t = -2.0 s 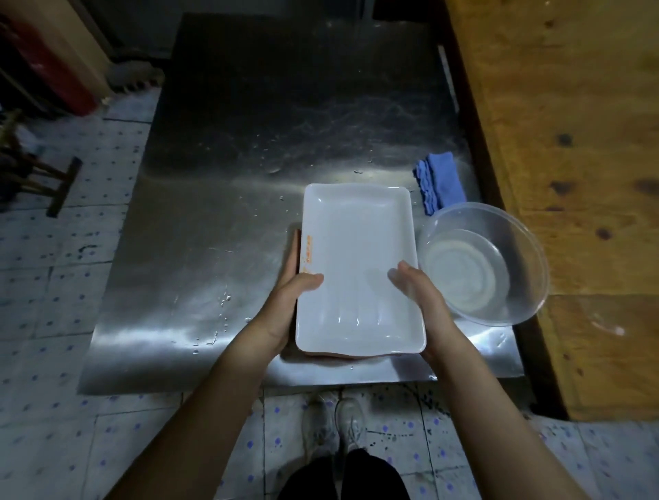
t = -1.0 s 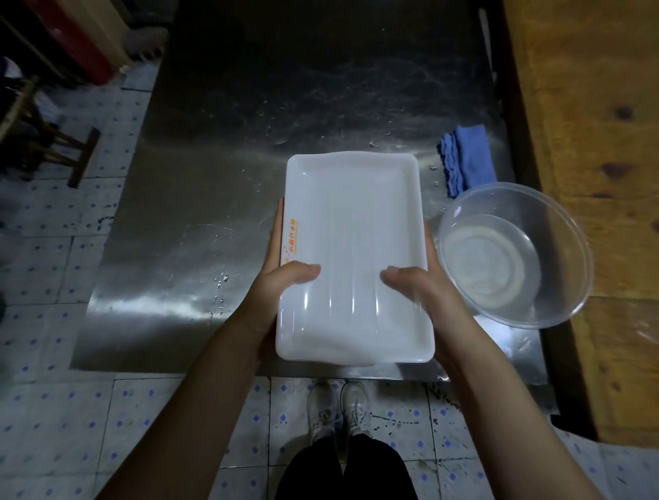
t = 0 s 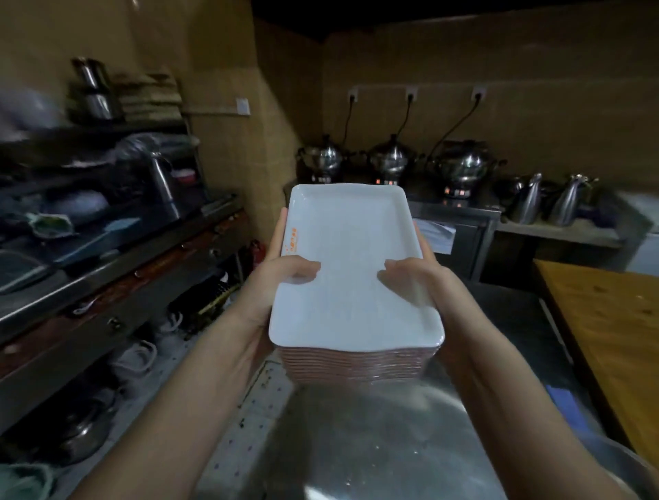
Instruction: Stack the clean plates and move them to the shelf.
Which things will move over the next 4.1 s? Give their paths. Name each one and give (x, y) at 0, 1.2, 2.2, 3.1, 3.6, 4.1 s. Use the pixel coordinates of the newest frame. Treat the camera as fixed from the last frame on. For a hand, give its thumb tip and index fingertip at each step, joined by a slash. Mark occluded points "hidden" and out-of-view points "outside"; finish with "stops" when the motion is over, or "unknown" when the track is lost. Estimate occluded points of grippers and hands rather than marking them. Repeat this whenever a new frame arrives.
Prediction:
stack of white rectangular plates with red rims: (353, 280) (186, 179) (314, 146) (416, 126) (465, 128) (547, 130)
left hand: (323, 270)/(304, 211) (177, 184)/(170, 145) (306, 140)/(317, 120) (415, 117)/(423, 104) (465, 116)/(481, 107) (551, 114)/(565, 104)
right hand: (377, 269)/(386, 215) (197, 176)/(210, 141) (320, 138)/(332, 120) (423, 116)/(425, 106) (472, 116)/(473, 112) (561, 114)/(564, 106)

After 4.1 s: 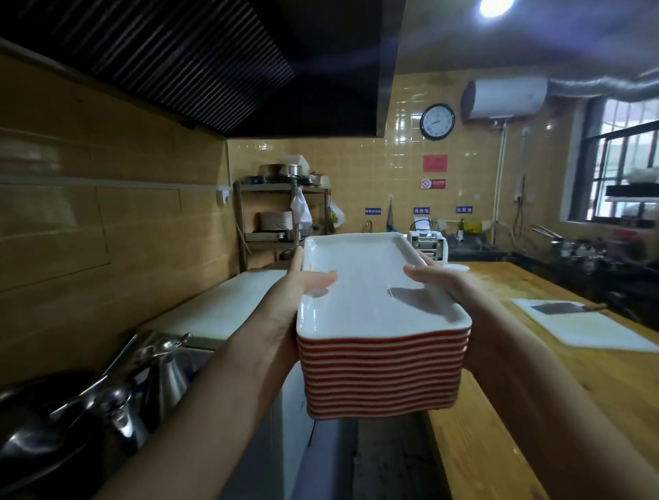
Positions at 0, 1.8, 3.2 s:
stack of white rectangular plates with red rims: (377, 322) (368, 235) (359, 222)
left hand: (337, 273)/(318, 239) (352, 218)/(349, 216) (346, 212)/(343, 211)
right hand: (399, 269)/(391, 247) (379, 218)/(375, 222) (365, 211)/(363, 213)

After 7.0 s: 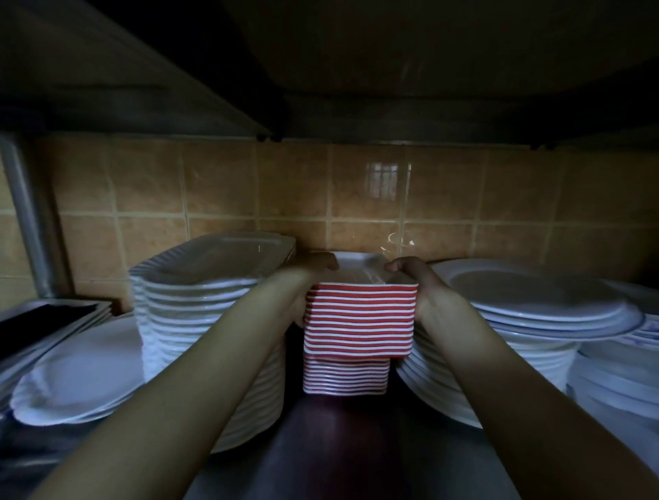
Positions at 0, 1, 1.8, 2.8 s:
stack of white rectangular plates with red rims: (359, 307) (358, 309) (359, 302) (350, 296)
left hand: (339, 267)/(337, 268) (352, 306)/(319, 266) (347, 339)/(311, 297) (335, 327)/(310, 298)
right hand: (385, 272)/(382, 275) (375, 297)/(395, 267) (362, 340)/(386, 313) (351, 331)/(377, 307)

